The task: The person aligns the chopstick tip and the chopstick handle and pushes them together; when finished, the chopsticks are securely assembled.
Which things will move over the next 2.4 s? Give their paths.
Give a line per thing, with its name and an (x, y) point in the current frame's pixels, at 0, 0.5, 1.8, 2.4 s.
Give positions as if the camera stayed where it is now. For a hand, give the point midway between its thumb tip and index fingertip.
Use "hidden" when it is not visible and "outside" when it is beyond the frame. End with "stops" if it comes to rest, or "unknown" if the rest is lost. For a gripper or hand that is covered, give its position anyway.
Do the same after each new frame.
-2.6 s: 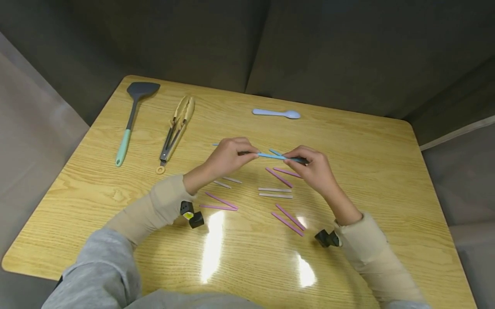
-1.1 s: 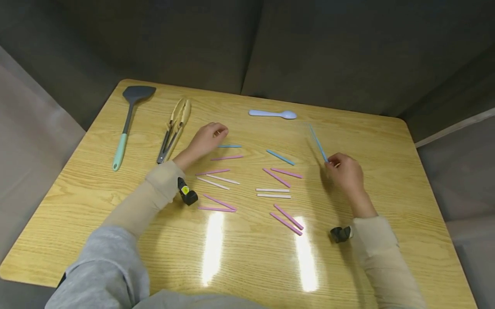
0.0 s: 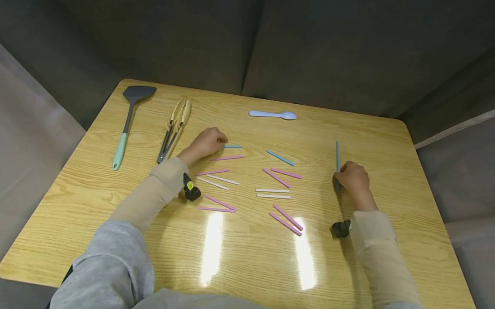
right hand: (344, 172) (311, 157) (290, 158) (298, 156)

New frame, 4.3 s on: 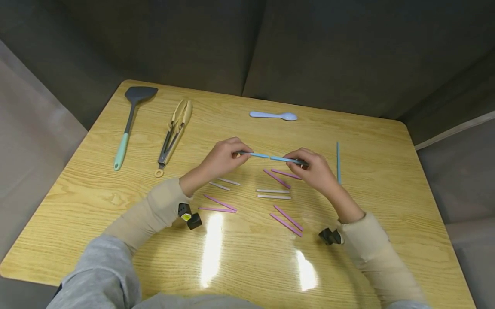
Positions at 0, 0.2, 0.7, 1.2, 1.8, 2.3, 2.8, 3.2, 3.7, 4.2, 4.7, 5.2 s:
blue chopstick tip: (254, 154) (255, 155) (254, 155) (254, 157) (251, 156) (252, 155) (252, 154) (263, 146) (331, 143) (348, 156) (344, 157) (343, 159)
blue chopstick handle: (286, 160) (286, 160) (285, 161) (284, 161) (281, 159) (283, 161) (283, 160) (292, 159) (341, 166) (354, 178) (349, 179) (346, 184)
left hand: (259, 155) (259, 155) (260, 157) (260, 158) (259, 157) (259, 157) (259, 154) (249, 142) (241, 148) (235, 148) (234, 148) (235, 154)
right hand: (292, 162) (292, 162) (290, 163) (289, 163) (287, 161) (287, 162) (288, 161) (303, 163) (347, 168) (359, 180) (354, 179) (352, 174)

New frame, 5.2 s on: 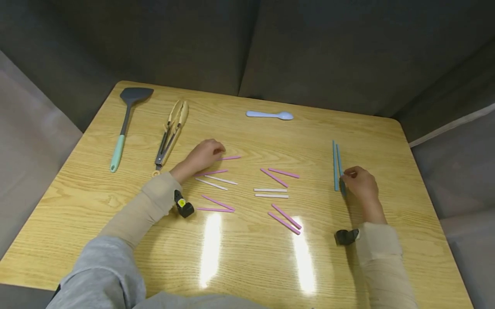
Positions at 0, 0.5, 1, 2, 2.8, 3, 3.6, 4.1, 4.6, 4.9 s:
pink chopstick tip: (229, 158) (229, 158) (230, 159) (228, 151) (235, 144) (239, 144) (245, 145) (247, 146) stops
pink chopstick handle: (284, 173) (284, 173) (281, 173) (285, 164) (283, 155) (282, 154) stops
left hand: (232, 154) (234, 160) (235, 159) (236, 153) (243, 146) (245, 145) (252, 147) (253, 149) stops
right hand: (348, 172) (316, 165) (288, 172) (290, 164) (289, 155) stops

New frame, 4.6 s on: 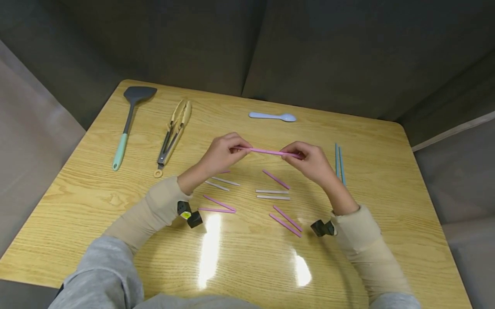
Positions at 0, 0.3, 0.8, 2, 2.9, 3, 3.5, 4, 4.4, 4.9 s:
pink chopstick tip: (251, 149) (251, 149) (252, 152) (249, 148) (351, 152) (352, 154) (346, 162) stops
pink chopstick handle: (283, 154) (283, 154) (283, 155) (283, 156) (356, 178) (356, 179) (351, 185) (349, 185) (349, 188) (349, 191)
left hand: (258, 151) (258, 151) (259, 154) (257, 146) (237, 148) (235, 149) (234, 154) (233, 160) (232, 168) (231, 171)
right hand: (288, 155) (289, 155) (289, 157) (291, 159) (361, 178) (361, 181) (357, 185) (355, 181) (332, 169) (290, 173)

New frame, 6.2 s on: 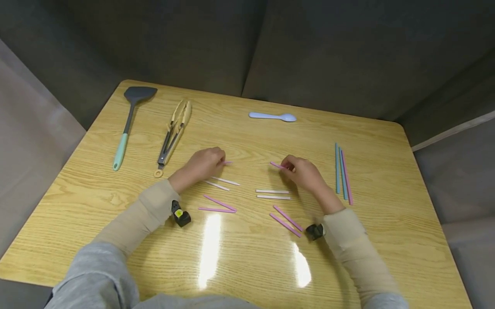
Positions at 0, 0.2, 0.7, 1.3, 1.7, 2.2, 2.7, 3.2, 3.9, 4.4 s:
pink chopstick tip: (224, 164) (224, 160) (230, 152) (240, 147) (248, 150) (253, 150) (251, 153) (252, 153) (257, 156) (258, 156)
pink chopstick handle: (282, 168) (285, 164) (288, 158) (288, 156) (285, 155) (284, 155) (283, 156) (284, 157) (287, 162) (286, 162)
left hand: (231, 163) (233, 160) (240, 152) (248, 149) (255, 152) (258, 152) (259, 155) (259, 155) (263, 158) (262, 158)
right hand: (288, 169) (290, 165) (292, 159) (291, 156) (290, 156) (289, 156) (288, 158) (290, 158) (292, 163) (290, 163)

